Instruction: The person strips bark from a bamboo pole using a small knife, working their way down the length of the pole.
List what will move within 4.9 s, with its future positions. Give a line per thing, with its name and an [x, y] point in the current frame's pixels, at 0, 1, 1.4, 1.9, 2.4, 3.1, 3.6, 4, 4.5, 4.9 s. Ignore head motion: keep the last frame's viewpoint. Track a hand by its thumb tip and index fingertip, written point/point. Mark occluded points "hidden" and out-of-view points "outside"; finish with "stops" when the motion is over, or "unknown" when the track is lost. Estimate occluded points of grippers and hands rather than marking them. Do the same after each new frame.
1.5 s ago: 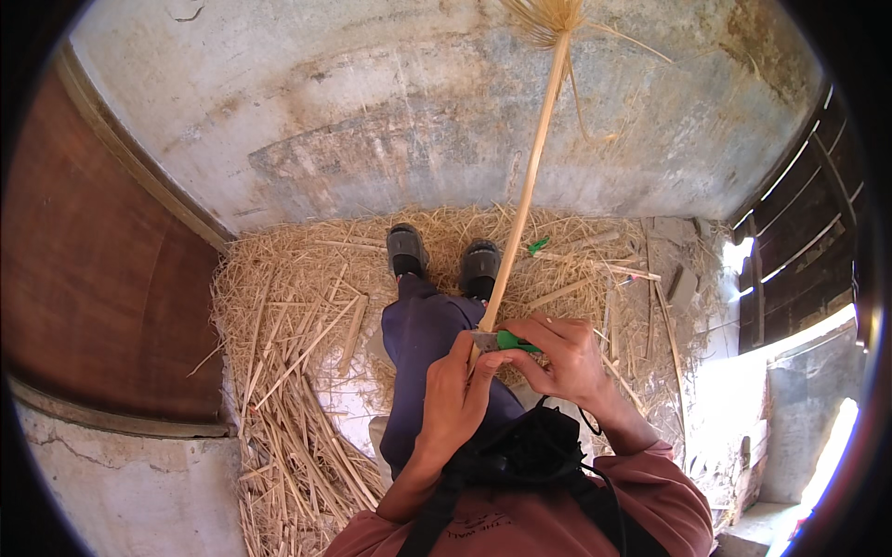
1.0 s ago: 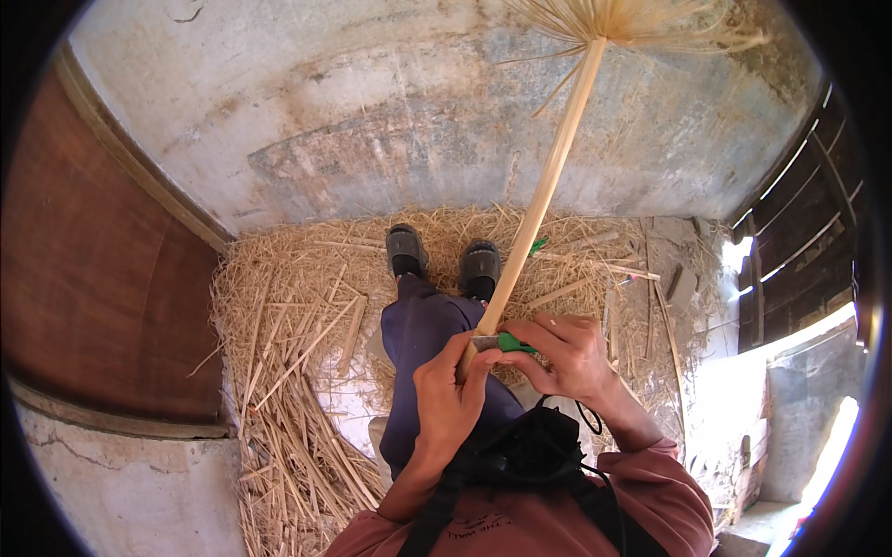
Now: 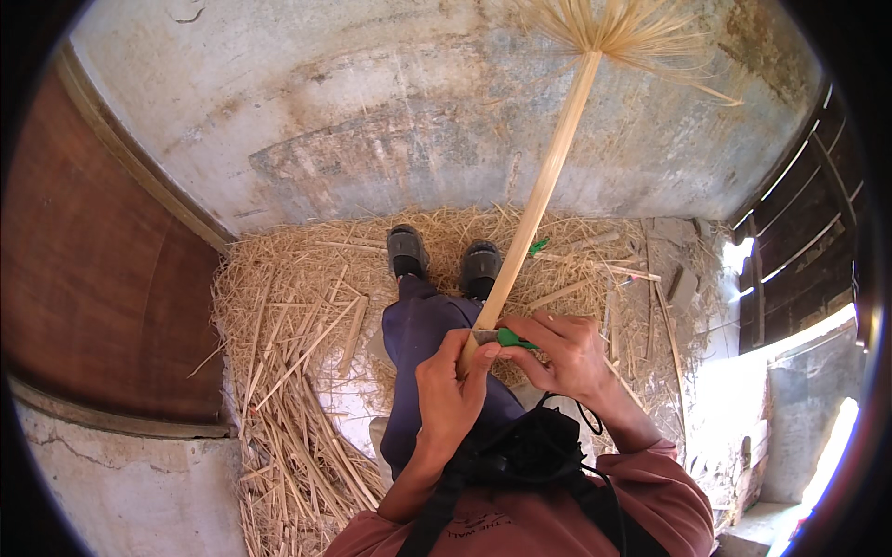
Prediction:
bamboo strip with frayed end: [532, 219] [532, 216] [533, 219] [532, 220] [535, 232] [546, 264] [554, 246] [545, 242] [542, 248] [549, 269]
small green-handled knife: [505, 337] [506, 334] [505, 337] [506, 335] [513, 326] [582, 266] [518, 346] [514, 339] [513, 341] [622, 248]
left hand: [491, 338]/[482, 342] [494, 338]/[485, 344] [491, 339]/[483, 348] [491, 334]/[479, 357] [492, 337]/[469, 362] [494, 360]/[472, 383] [506, 355]/[487, 364] [502, 349]/[487, 364] [497, 352]/[482, 368] [486, 378]/[472, 393]
right hand: [500, 354]/[507, 322] [503, 350]/[511, 318] [504, 352]/[508, 320] [501, 349]/[508, 319] [507, 341]/[515, 309] [568, 276]/[575, 256] [515, 359]/[521, 334] [511, 356]/[520, 330] [509, 355]/[519, 331] [613, 250]/[615, 241]

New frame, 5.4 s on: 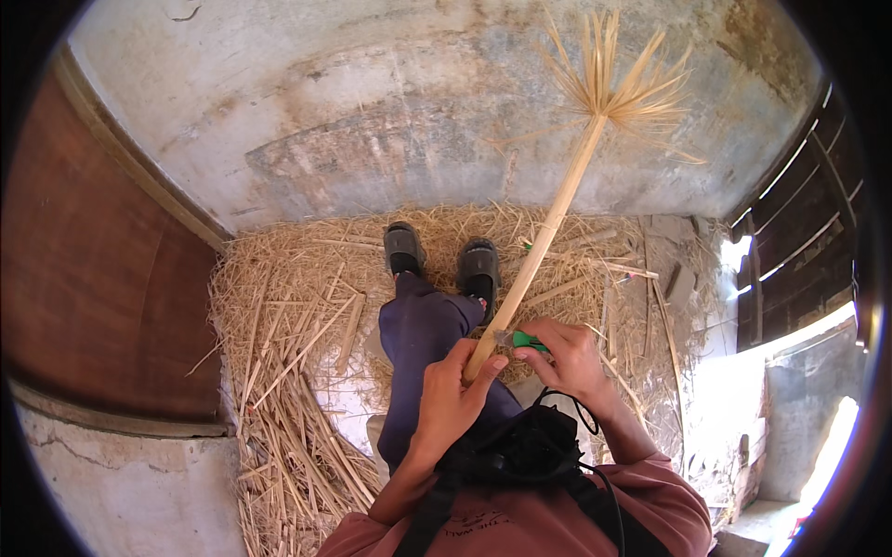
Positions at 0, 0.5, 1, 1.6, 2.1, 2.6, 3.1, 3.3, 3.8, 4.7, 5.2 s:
bamboo strip with frayed end: [539, 248] [533, 247] [583, 280] [501, 274] [567, 268] [557, 264] [550, 259] [553, 258] [550, 257] [540, 261] [535, 261]
small green-handled knife: [520, 340] [515, 339] [600, 270] [607, 291] [586, 281] [594, 289] [538, 335] [528, 333] [527, 331] [529, 320] [527, 318]
left hand: [500, 354]/[488, 356] [499, 351]/[489, 361] [501, 388]/[487, 399] [469, 352]/[454, 360] [500, 364]/[492, 361] [507, 345]/[507, 341] [519, 353]/[508, 338] [518, 348]/[505, 337] [510, 342]/[500, 340] [498, 349]/[489, 351] [492, 353]/[484, 358]
right hand: [516, 353]/[524, 329] [510, 355]/[517, 331] [587, 267]/[590, 260] [602, 298]/[610, 284] [547, 289]/[545, 278] [562, 284]/[555, 282] [530, 348]/[542, 324] [521, 350]/[534, 327] [523, 343]/[535, 321] [522, 334]/[536, 314] [523, 333]/[534, 313]

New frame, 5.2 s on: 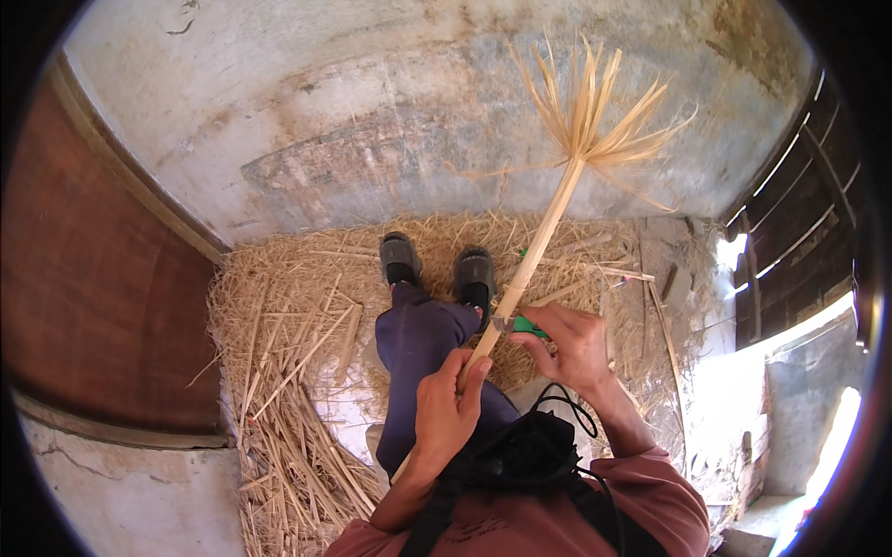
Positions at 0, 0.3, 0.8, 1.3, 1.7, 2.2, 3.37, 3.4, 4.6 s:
bamboo strip with frayed end: [527, 267] [526, 268] [519, 272] [509, 292] [484, 271] [508, 270] [558, 249] [560, 248] [535, 229]
small green-handled knife: [520, 324] [518, 326] [514, 325] [585, 271] [578, 298] [578, 289] [556, 309] [557, 309] [509, 352]
left hand: [486, 360]/[479, 365] [483, 362]/[477, 368] [478, 367]/[472, 372] [467, 391]/[462, 396] [457, 364]/[452, 376] [465, 360]/[471, 383] [500, 347]/[511, 363] [501, 347]/[512, 363] [507, 355]/[494, 347]
right hand: [516, 339]/[527, 319] [511, 340]/[523, 320] [506, 339]/[518, 319] [580, 271]/[584, 268] [568, 305]/[579, 291] [568, 303]/[565, 289] [537, 325]/[546, 301] [537, 322]/[545, 298] [502, 370]/[513, 344]

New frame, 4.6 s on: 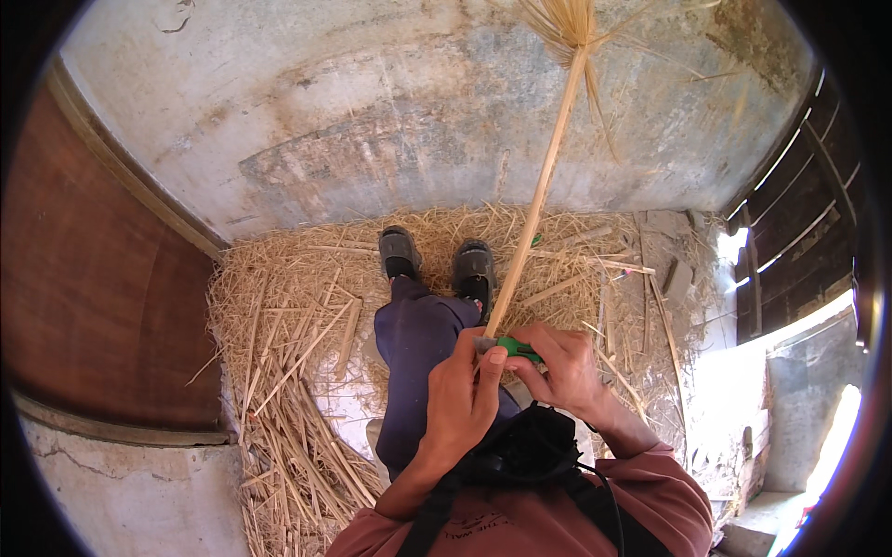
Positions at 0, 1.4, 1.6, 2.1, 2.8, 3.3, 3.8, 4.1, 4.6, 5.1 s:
bamboo strip with frayed end: [532, 221] [535, 229] [536, 246] [525, 229] [538, 236] [544, 247] [528, 254] [532, 257] [534, 240] [533, 244]
small green-handled knife: [507, 347] [507, 334] [585, 254] [507, 345] [502, 346] [506, 345] [544, 292] [578, 280] [505, 355] [503, 350]
left hand: [505, 349]/[492, 341] [495, 342]/[476, 355] [493, 357]/[475, 367] [500, 356]/[488, 339] [496, 348]/[478, 348] [498, 347]/[468, 362] [485, 353]/[470, 366] [487, 359]/[475, 363] [495, 363]/[485, 348] [494, 354]/[480, 345]
right hand: [501, 364]/[512, 338] [508, 346]/[522, 323] [567, 270]/[577, 257] [504, 361]/[512, 334] [501, 363]/[510, 334] [503, 361]/[514, 337] [542, 302]/[552, 285] [567, 286]/[571, 274] [504, 367]/[509, 345] [502, 364]/[509, 341]

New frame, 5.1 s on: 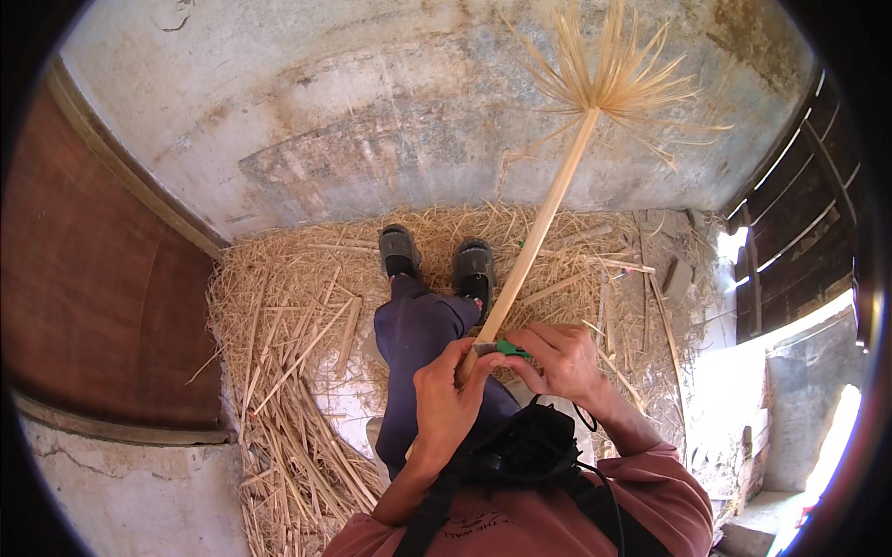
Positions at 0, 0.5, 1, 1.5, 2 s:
bamboo strip with frayed end: [534, 242] [543, 259] [523, 223] [530, 223] [537, 223]
small green-handled knife: [503, 348] [573, 271] [513, 345] [501, 356] [501, 359]
left hand: [495, 352]/[481, 343] [492, 365]/[492, 365] [496, 356]/[493, 348] [493, 358]/[489, 324] [493, 361]/[490, 340]
right hand: [503, 361]/[509, 339] [565, 278]/[569, 272] [509, 361]/[518, 336] [495, 373]/[504, 346] [497, 375]/[501, 346]

